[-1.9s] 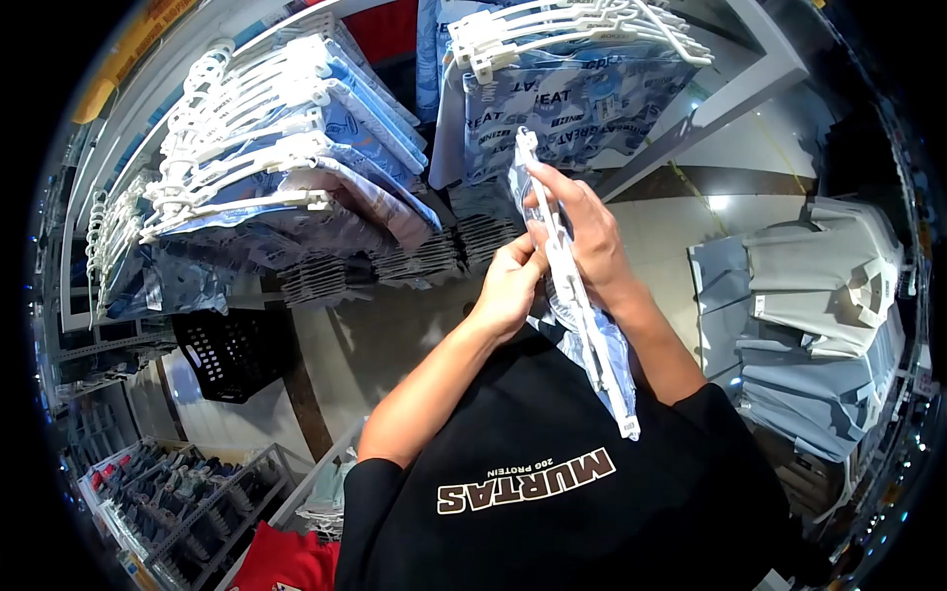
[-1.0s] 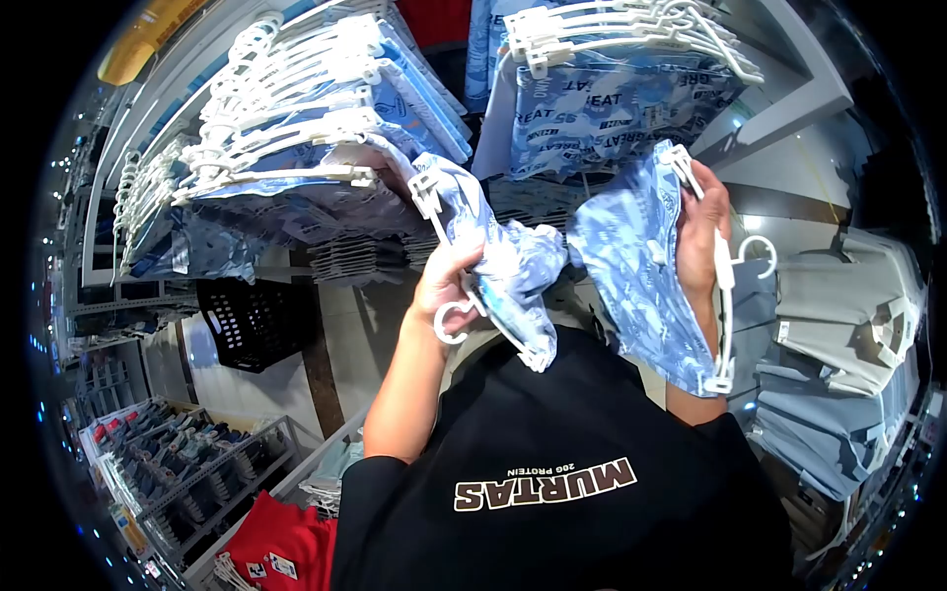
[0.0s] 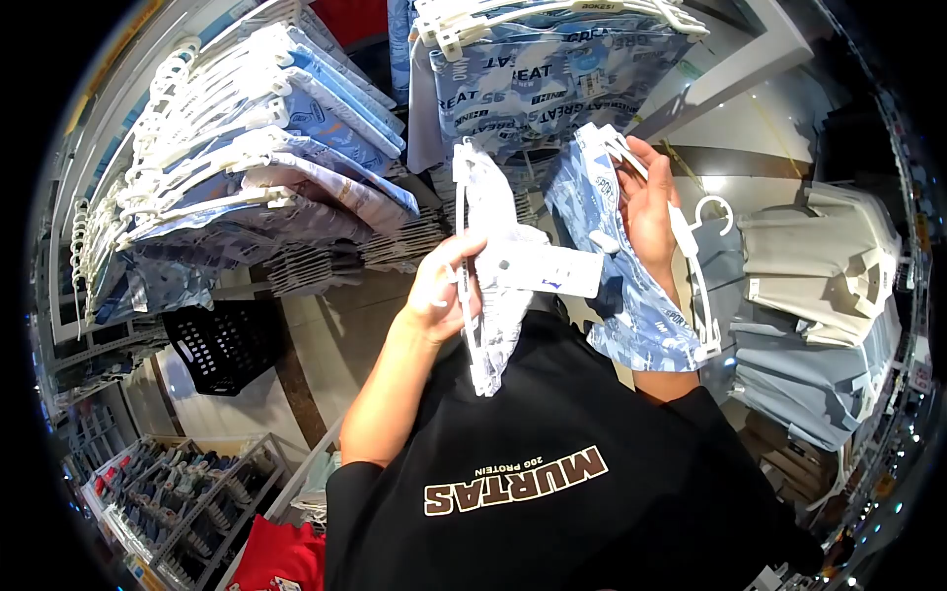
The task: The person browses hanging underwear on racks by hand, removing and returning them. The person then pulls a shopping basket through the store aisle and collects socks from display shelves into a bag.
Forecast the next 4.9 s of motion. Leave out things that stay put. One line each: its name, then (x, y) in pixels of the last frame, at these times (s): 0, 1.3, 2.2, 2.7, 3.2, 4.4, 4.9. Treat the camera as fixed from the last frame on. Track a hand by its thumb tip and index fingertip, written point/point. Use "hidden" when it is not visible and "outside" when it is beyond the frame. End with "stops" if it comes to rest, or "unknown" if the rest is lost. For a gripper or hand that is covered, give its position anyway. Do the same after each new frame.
blue camouflage briefs on white hanger: (621, 266) (582, 315) (604, 124) (550, 103) (532, 107) stops
pale lavender-blue briefs on white hanger: (496, 266) (526, 309) (585, 66) (515, 31) hidden hidden hidden
left hand: (450, 258)/(501, 230) (545, 223)/(567, 217) (567, 106)/(532, 30) (498, 52)/(465, 37) (491, 143)/(426, 91) (291, 339)/(289, 331) (245, 333)/(236, 322)
right hand: (662, 157)/(624, 143) (549, 239)/(534, 211) (672, 42)/(682, 44) (607, 38)/(616, 4) (587, 99)/(631, 45) (174, 289)/(147, 256) (183, 237)/(164, 228)

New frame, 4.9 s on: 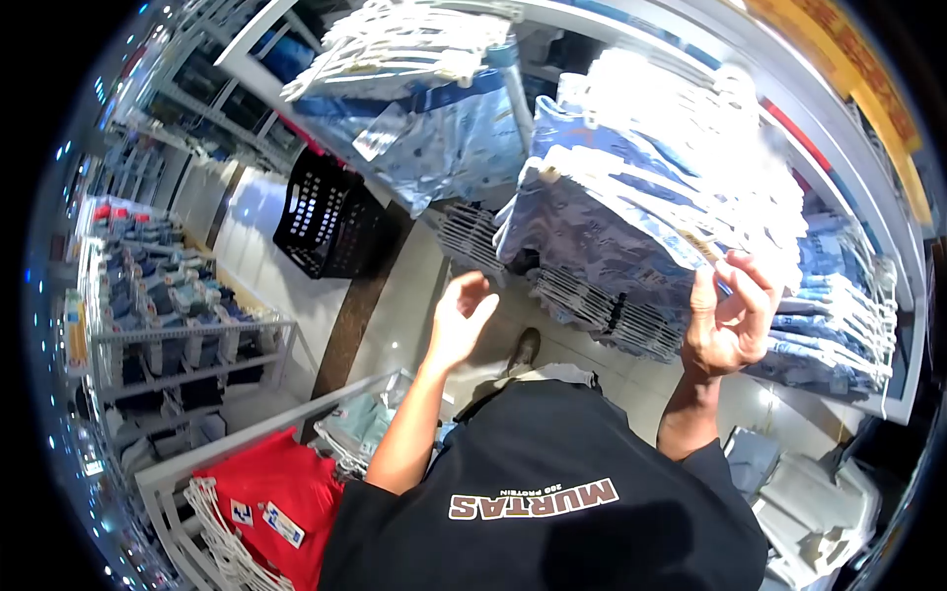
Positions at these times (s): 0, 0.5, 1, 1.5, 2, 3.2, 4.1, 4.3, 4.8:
blue patterned briefs on white hanger: (599, 236) (577, 267) (557, 287) (595, 333) (698, 383) (618, 414) (667, 440) (696, 444) (698, 440)
pale pink briefs on white hanger: (726, 327) (726, 327) (726, 327) (726, 327) (726, 327) (651, 264) (641, 384) (647, 402) (642, 402)
left hand: (495, 302)/(481, 278) (483, 275)/(492, 273) (539, 315)/(545, 271) (553, 349)/(563, 341) (607, 348)/(610, 318) (572, 225)/(557, 190) (589, 383)/(623, 365) (585, 414)/(603, 415) (626, 386)/(626, 377)
right hand: (700, 274)/(724, 266) (694, 272)/(737, 261) (705, 284)/(722, 277) (699, 311)/(714, 304) (728, 316)/(707, 299) (719, 316)/(732, 315) (769, 353)/(779, 344) (783, 360)/(775, 332) (757, 366)/(750, 334)

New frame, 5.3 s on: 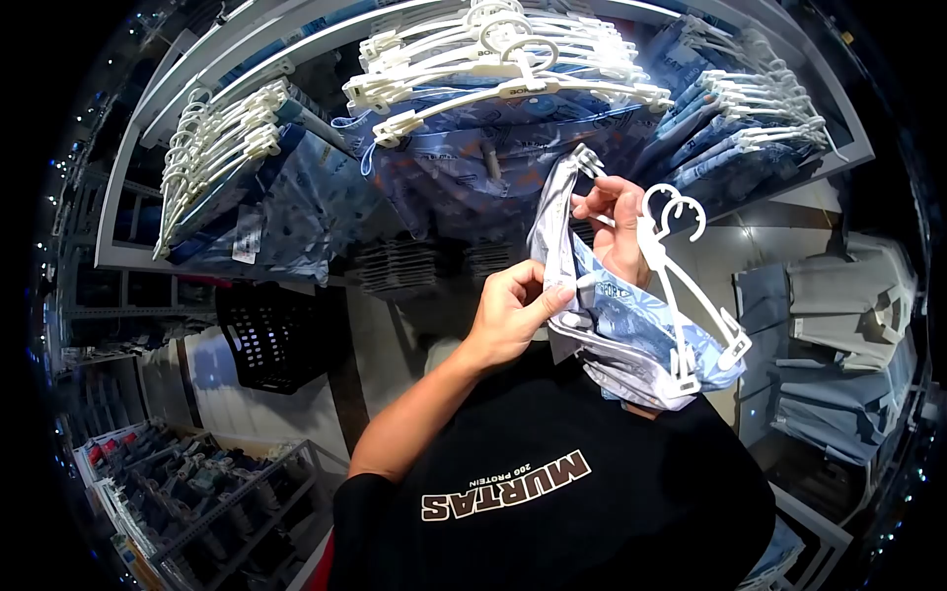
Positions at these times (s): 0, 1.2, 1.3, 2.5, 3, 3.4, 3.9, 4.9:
blue patterned briefs on white hanger: (651, 322) (512, 235) (534, 224) (468, 216) (429, 181) (209, 297) stops
pale pink briefs on white hanger: (584, 318) (509, 164) (514, 141) (470, 153) (477, 133) (393, 194) stops
light blue boxers with dark blue waistband on hanger: (281, 207) (281, 207) (281, 207) (281, 207) (281, 207) (281, 207) (281, 207) (284, 266)
left hand: (570, 290)/(563, 292) (428, 203)/(427, 171) (415, 181)/(414, 150) (361, 171)/(371, 152) (383, 131)/(383, 119) (334, 246)/(312, 224) (228, 296)/(221, 290) (234, 352)/(224, 334)
right hand: (633, 195)/(599, 184) (598, 111)/(630, 110) (617, 101)/(624, 94) (538, 131)/(543, 99) (514, 118)/(542, 62) (548, 218)/(547, 198) (285, 305)/(271, 275) (203, 237)/(199, 224)

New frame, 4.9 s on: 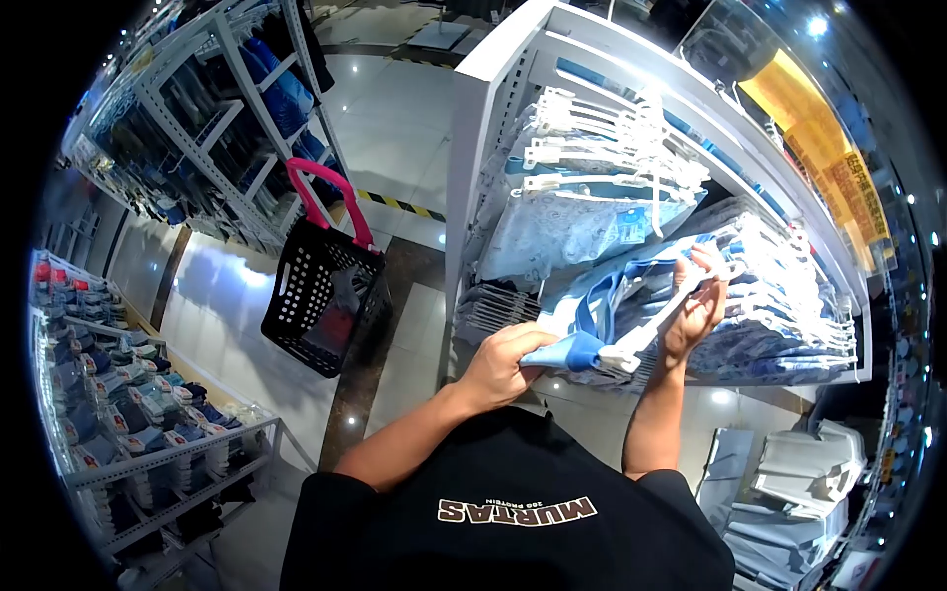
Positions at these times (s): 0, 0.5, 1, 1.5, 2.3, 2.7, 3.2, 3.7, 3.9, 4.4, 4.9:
light blue boxers with dark blue waistband on hanger: (599, 303) (593, 362) (594, 377) (580, 364) (602, 371) (610, 378) (630, 413) (621, 336) (612, 330) (599, 350) (559, 402)
pale blue printed boxers on white hanger: (570, 236) (570, 236) (570, 236) (570, 236) (604, 240) (580, 266) (602, 231) (593, 246) (593, 246) (621, 266) (597, 347)
left hand: (553, 362)/(559, 338) (574, 411)/(565, 406) (584, 446)/(578, 429) (583, 431)/(579, 426) (564, 214)/(556, 211) (569, 222)/(567, 217) (558, 228)/(552, 207) (559, 235)/(552, 216) (575, 225)/(561, 197) (611, 245)/(618, 230) (607, 361)/(618, 350)
right hand: (676, 262)/(693, 256) (668, 294)/(663, 278) (671, 302)/(648, 288) (674, 304)/(650, 289) (687, 312)/(670, 294) (684, 306)/(671, 294) (723, 338)/(719, 339) (699, 324)/(718, 322) (695, 310)/(715, 307) (691, 314)/(717, 305) (635, 320)/(649, 300)

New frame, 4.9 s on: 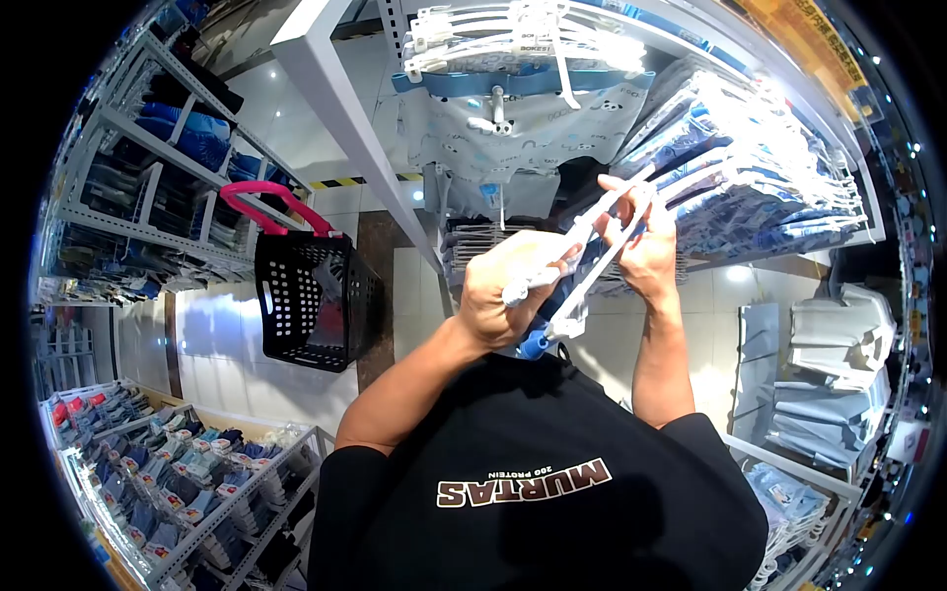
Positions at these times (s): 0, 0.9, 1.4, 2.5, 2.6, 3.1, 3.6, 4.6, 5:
light blue boxers with dark blue waistband on hanger: (550, 328) (707, 381) (687, 383) (641, 370) (633, 364) (552, 234) (498, 226) (497, 184) (497, 184)
pale blue printed boxers on white hanger: (562, 259) (630, 272) (631, 275) (604, 279) (595, 274) (544, 202) (498, 163) (451, 135) hidden
left hand: (564, 274)/(573, 258) (631, 400)/(622, 382) (627, 380)/(625, 367) (479, 171)/(468, 175) (470, 175)/(464, 179) (516, 231)/(509, 189) (414, 176)/(452, 148) (378, 261)/(380, 260) (397, 391)/(396, 396)
right hand: (597, 216)/(606, 189) (708, 220)/(688, 198) (707, 221)/(689, 197) (675, 210)/(665, 191) (668, 200)/(660, 185) (576, 122)/(604, 124) (542, 108)/(556, 98) (519, 225)/(520, 198) (406, 347)/(402, 329)

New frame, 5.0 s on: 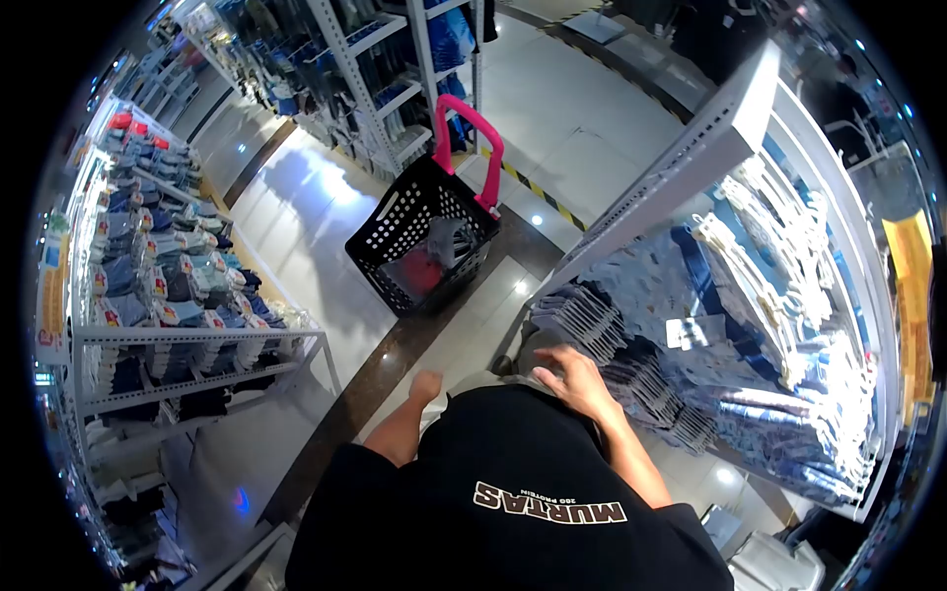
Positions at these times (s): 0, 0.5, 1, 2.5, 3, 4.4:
black shopping basket with pink handle: (423, 239) (421, 234) (424, 240) (311, 214) (292, 202) (252, 167)
left hand: (441, 374)/(434, 376) (445, 301)/(448, 305) (426, 252)/(428, 257) (260, 218)/(257, 223) (244, 186)/(241, 190) (203, 144)/(199, 147)
right hand: (539, 372)/(542, 355) (462, 140)/(479, 121) (460, 122)/(474, 126) (264, 200)/(272, 194) (248, 168)/(253, 162) (208, 131)/(211, 125)

